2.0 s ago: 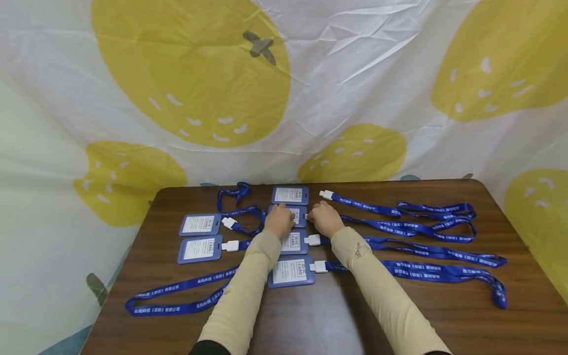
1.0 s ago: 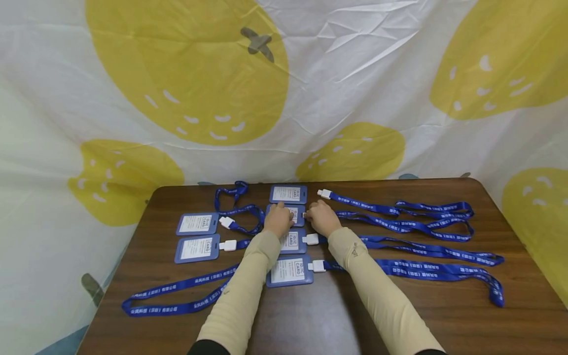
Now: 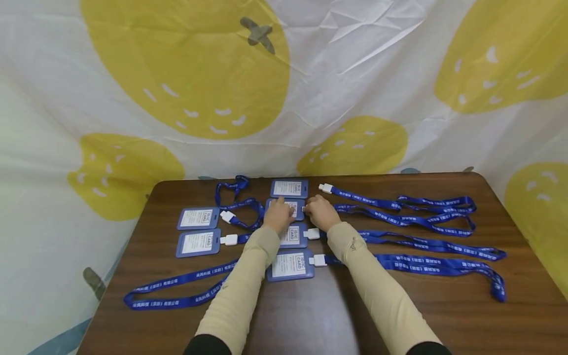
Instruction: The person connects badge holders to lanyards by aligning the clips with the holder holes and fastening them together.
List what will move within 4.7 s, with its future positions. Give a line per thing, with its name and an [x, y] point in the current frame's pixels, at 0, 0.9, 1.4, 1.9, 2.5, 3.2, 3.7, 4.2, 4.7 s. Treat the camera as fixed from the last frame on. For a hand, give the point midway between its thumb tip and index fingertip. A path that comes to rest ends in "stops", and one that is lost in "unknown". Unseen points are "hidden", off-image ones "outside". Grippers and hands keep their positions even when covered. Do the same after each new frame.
left hand: [288, 215] [289, 215] [290, 215] [290, 214] [287, 210] [281, 189] [285, 193] [287, 194] unknown
right hand: [300, 209] [299, 210] [304, 208] [322, 208] [332, 204] [322, 187] [317, 192] [319, 195] unknown

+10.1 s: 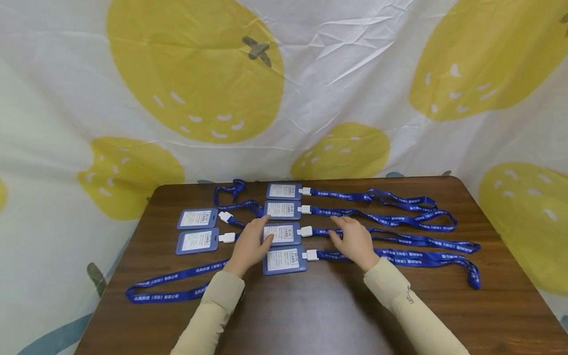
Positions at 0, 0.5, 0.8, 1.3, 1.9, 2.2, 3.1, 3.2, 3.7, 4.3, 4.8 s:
left hand: [268, 221] [253, 238] [240, 239] [211, 239] [193, 234] [190, 234] [195, 241] stops
right hand: [322, 220] [314, 234] [299, 237] [273, 239] [240, 234] [230, 234] [224, 238] [222, 238] [220, 239] stops

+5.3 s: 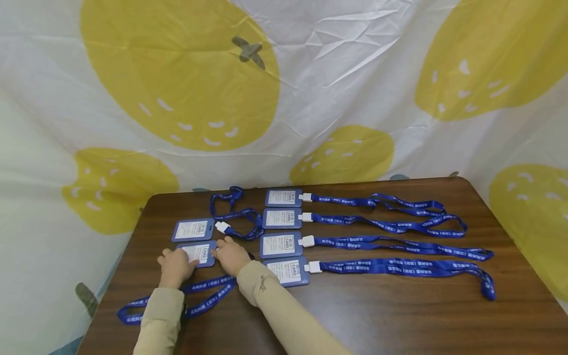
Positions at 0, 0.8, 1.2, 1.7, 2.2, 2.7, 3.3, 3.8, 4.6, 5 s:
left hand: [194, 258] [194, 256] [194, 257] [195, 258] [194, 256] [190, 256] [184, 241] [194, 227] [194, 219] [196, 224]
right hand: [214, 249] [217, 247] [224, 247] [223, 249] [226, 247] [240, 245] [248, 239] [247, 228] [231, 225] [225, 231]

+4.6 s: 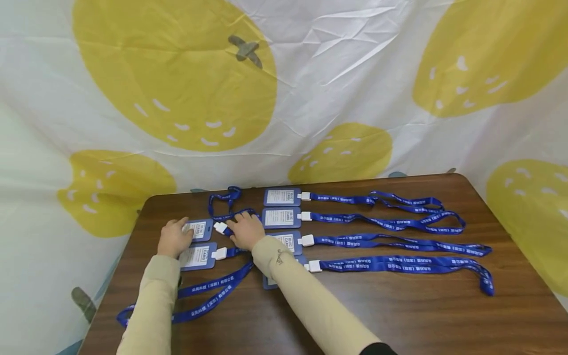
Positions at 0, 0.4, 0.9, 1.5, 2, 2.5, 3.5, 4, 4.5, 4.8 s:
right hand: [230, 225] [224, 231] [219, 234] [218, 236] [220, 233] [219, 230] [218, 231] [217, 232] [221, 230] [224, 230]

